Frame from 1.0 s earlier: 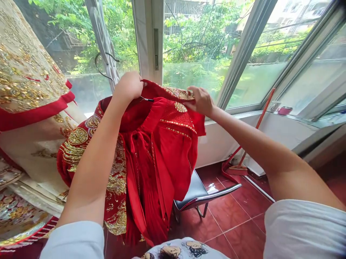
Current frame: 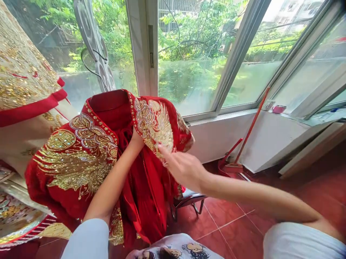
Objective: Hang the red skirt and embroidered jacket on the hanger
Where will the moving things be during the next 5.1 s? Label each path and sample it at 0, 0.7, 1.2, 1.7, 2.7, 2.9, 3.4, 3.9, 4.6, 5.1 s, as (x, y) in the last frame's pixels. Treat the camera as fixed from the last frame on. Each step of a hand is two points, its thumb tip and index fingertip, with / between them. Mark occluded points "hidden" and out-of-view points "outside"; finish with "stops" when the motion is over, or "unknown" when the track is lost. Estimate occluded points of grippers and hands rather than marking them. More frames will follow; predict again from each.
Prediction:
red jacket with gold embroidery: (108, 158) (117, 147) (131, 157) (133, 157) (131, 153) (129, 154) (132, 156) (140, 156) (126, 158) (124, 158)
left hand: (157, 123)/(159, 115) (137, 143)/(138, 140) (89, 121)/(83, 132) (81, 94)/(83, 96) (120, 182)/(107, 178) (117, 188)/(117, 192) (138, 175)/(140, 180) (131, 174)/(125, 171) (143, 189)/(145, 189) (140, 184)/(139, 178)
right hand: (167, 166)/(152, 151) (159, 100)/(152, 92) (141, 105)/(151, 114) (125, 98)/(129, 105) (146, 171)/(152, 156) (153, 171)/(151, 168) (143, 184)/(155, 191) (125, 177)/(133, 184) (143, 176)/(153, 182) (134, 174)/(134, 173)

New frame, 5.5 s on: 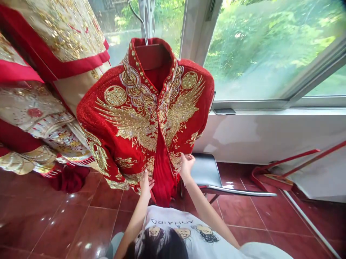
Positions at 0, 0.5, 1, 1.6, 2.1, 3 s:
left hand: (146, 170)/(150, 177) (156, 180)/(153, 177) (153, 183)/(151, 184) (159, 183)/(154, 175) (159, 182)/(154, 174) (155, 181)/(150, 174)
right hand: (181, 151)/(180, 152) (167, 176)/(168, 171) (165, 187)/(167, 175) (163, 186)/(165, 174) (163, 184)/(165, 176) (155, 188)/(161, 193)

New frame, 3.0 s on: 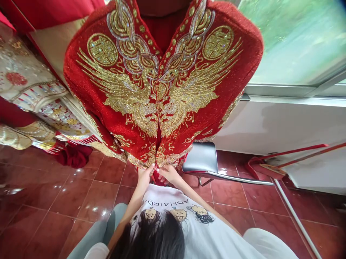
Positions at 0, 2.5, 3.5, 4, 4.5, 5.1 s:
red jacket with gold embroidery: (159, 101) (160, 100) (157, 107) (154, 107) (158, 106) (161, 112)
left hand: (155, 164)/(150, 157) (161, 163)/(159, 165) (156, 160)/(152, 158) (157, 158)/(153, 157) unknown
right hand: (155, 170)/(160, 175) (161, 164)/(161, 169) (155, 120)/(153, 120) (156, 78)/(152, 73) (239, 48)/(255, 12) (260, 22)/(240, 54)

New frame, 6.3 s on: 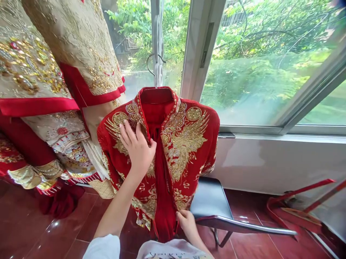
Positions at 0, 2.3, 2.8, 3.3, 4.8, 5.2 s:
red jacket with gold embroidery: (162, 155) hidden (233, 230) (214, 224) stops
red pleated skirt: (164, 212) (165, 162) (160, 157) (161, 161) stops
left hand: (149, 139)/(141, 125) (169, 148)/(168, 142) (156, 140)/(158, 140) (154, 157)/(151, 164) (153, 148)/(151, 148) (158, 171)/(154, 178)

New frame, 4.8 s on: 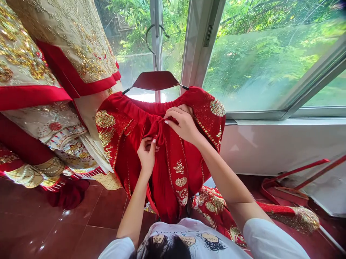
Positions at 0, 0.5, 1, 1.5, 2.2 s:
red pleated skirt: (165, 155) (164, 155) (167, 161) (169, 162) (169, 163)
left hand: (155, 140)/(153, 140) (161, 163)/(158, 170) (155, 143)/(160, 132) (156, 147)/(155, 149) (155, 148)/(152, 152)
right hand: (166, 120)/(164, 121) (168, 124)/(166, 124) (178, 155)/(179, 159) (245, 166)/(216, 167) (159, 149)/(161, 157)

